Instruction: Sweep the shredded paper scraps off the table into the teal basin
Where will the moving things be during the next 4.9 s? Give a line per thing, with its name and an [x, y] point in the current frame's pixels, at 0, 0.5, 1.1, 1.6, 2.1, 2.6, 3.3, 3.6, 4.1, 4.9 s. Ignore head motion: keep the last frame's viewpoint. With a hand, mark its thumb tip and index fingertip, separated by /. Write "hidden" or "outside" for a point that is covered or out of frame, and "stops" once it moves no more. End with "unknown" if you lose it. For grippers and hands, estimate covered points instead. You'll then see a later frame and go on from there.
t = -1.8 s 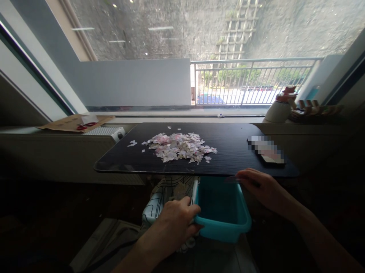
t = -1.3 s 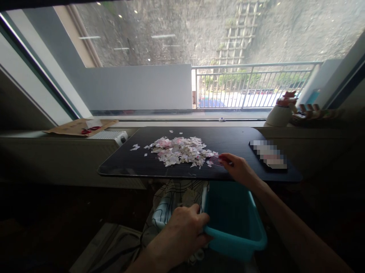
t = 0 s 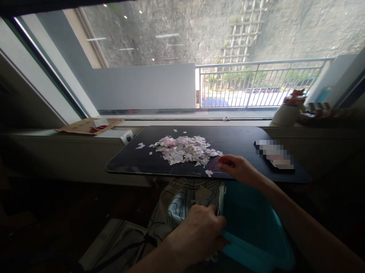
teal plastic basin: [254, 227] [253, 227] [223, 215] [225, 219] [224, 219] [224, 218] [225, 220] [225, 221] [225, 222] [218, 223]
basket lined with striped cloth: [193, 200] [192, 200] [172, 200] [174, 201] [174, 202] [174, 201] [175, 202] [175, 203] [174, 206] [168, 210]
pink transparent protractor: [216, 164] [214, 165] [214, 161] [216, 160] [217, 160] [214, 160] [221, 161] [221, 157] [203, 154] [210, 159]
pile of shredded paper scraps: [186, 149] [186, 149] [186, 149] [186, 149] [186, 149] [186, 149] [186, 149] [186, 149] [180, 150] [174, 151]
left hand: [227, 245]/[220, 233] [225, 245]/[218, 232] [201, 234]/[198, 228] [199, 238]/[199, 236] [198, 240]/[199, 237] [197, 240]/[200, 237] [198, 242]/[200, 239] [198, 241]/[199, 240] [199, 246]/[201, 238] [193, 247]/[192, 244]
right hand: [221, 164]/[218, 162] [221, 168]/[218, 165] [216, 161]/[213, 158] [218, 161]/[216, 154] [222, 159]/[220, 152] [218, 160]/[215, 153] [224, 158]/[223, 152] [225, 155]/[225, 151] [202, 155]/[200, 155] [214, 160]/[215, 155]

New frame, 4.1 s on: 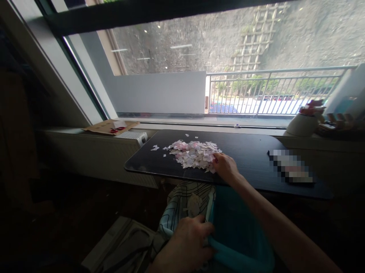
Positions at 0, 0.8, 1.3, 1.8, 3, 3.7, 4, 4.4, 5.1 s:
teal plastic basin: [238, 230] [231, 230] [229, 225] [240, 229] [244, 227] [198, 236] [222, 239] [220, 225] [141, 219]
basket lined with striped cloth: [186, 209] [181, 211] [181, 208] [189, 208] [193, 207] [148, 208] [155, 192] [178, 153] [215, 198]
pink transparent protractor: [216, 159] [223, 164] [227, 167] [225, 169] [227, 170] [243, 168] stops
left hand: [212, 251]/[214, 243] [206, 251]/[204, 248] [205, 248]/[205, 246] [214, 248]/[211, 246] [220, 246]/[216, 239] [151, 269]/[151, 271] outside [156, 267]/[154, 264] [112, 261]/outside
right hand: [214, 160]/[212, 160] [228, 165]/[228, 162] [231, 167]/[228, 163] [230, 167]/[228, 164] [230, 167]/[228, 165] [228, 175]/[223, 173] [186, 169]/[189, 175] [206, 139]/[211, 147] unknown

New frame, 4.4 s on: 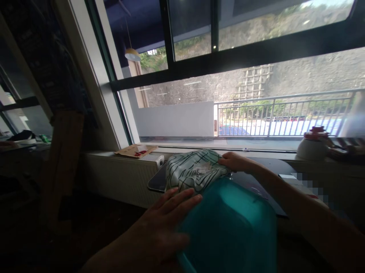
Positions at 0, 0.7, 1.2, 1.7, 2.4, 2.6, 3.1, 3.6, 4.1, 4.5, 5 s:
teal plastic basin: [231, 229] [170, 224] [197, 237] [197, 228] [193, 231] [194, 231] [194, 231] [195, 230] [196, 229] [194, 229] [193, 231]
basket lined with striped cloth: [195, 173] [228, 218] [259, 260] [252, 259] [246, 252] [245, 252] [246, 249] [246, 248] [246, 254] [245, 251] [244, 255]
left hand: [186, 255]/[184, 254] [152, 252]/[152, 266] [173, 253]/[183, 254] outside/[207, 258] outside/[220, 269] outside/[224, 265] outside/[223, 267] outside/[225, 264] outside/[228, 248] outside/[223, 262] outside/[223, 254]

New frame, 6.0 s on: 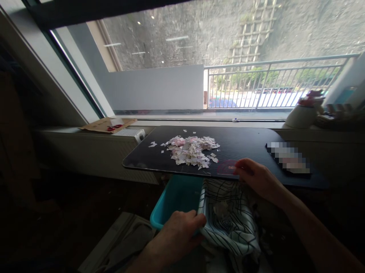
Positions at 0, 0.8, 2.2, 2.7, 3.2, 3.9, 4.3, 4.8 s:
teal plastic basin: [179, 201] [180, 203] [194, 203] [189, 202] [177, 200] stops
basket lined with striped cloth: [227, 215] [228, 214] [244, 220] [238, 217] [226, 214] stops
pink transparent protractor: [228, 168] [221, 159] [211, 168] [219, 164] [225, 167] [225, 166] [227, 164] [234, 163]
left hand: [200, 237]/[202, 231] [194, 240]/[202, 237] [217, 234]/[219, 233] [208, 237]/[212, 235] [196, 231]/[201, 230] stops
right hand: [235, 170]/[235, 169] [225, 160]/[223, 157] [218, 169]/[215, 166] [227, 166]/[224, 163] [232, 169]/[230, 167] [232, 168]/[230, 165] [234, 166]/[231, 163] [240, 165]/[238, 162]

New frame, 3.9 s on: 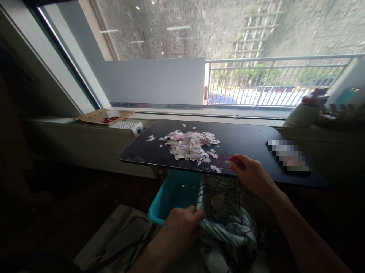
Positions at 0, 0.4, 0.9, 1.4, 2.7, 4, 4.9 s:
pink transparent protractor: [225, 162] [227, 160] [234, 159] [231, 161] [234, 161] [227, 163] [222, 159]
right hand: [232, 165]/[230, 161] [234, 163]/[232, 160] [240, 162]/[238, 159] [240, 163]/[237, 160] [241, 163]/[238, 160] [235, 167]/[234, 165] [228, 161]/[227, 158]

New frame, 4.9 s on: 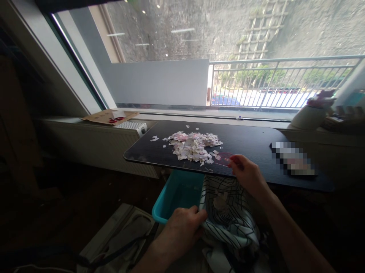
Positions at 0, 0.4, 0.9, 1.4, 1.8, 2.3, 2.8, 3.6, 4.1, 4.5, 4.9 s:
teal plastic basin: [179, 196] [179, 196] [179, 197] [189, 197] stops
basket lined with striped cloth: [228, 210] [228, 210] [227, 211] [238, 214] stops
pink transparent protractor: [224, 160] [229, 163] [236, 175] [218, 158] [214, 161] [214, 159] [216, 161] [218, 160] [213, 163] [213, 167] [211, 161]
left hand: [198, 228]/[202, 225] [198, 227]/[202, 225] [197, 226]/[202, 224] [211, 230]/[212, 225] stops
right hand: [231, 163]/[229, 160] [236, 165]/[234, 162] [243, 179]/[242, 176] [224, 162]/[222, 159] [221, 162]/[218, 160] [222, 162]/[220, 159] [222, 163]/[220, 160] [225, 162]/[223, 160] [220, 164]/[218, 161] [219, 168]/[217, 165] [220, 165]/[217, 162]

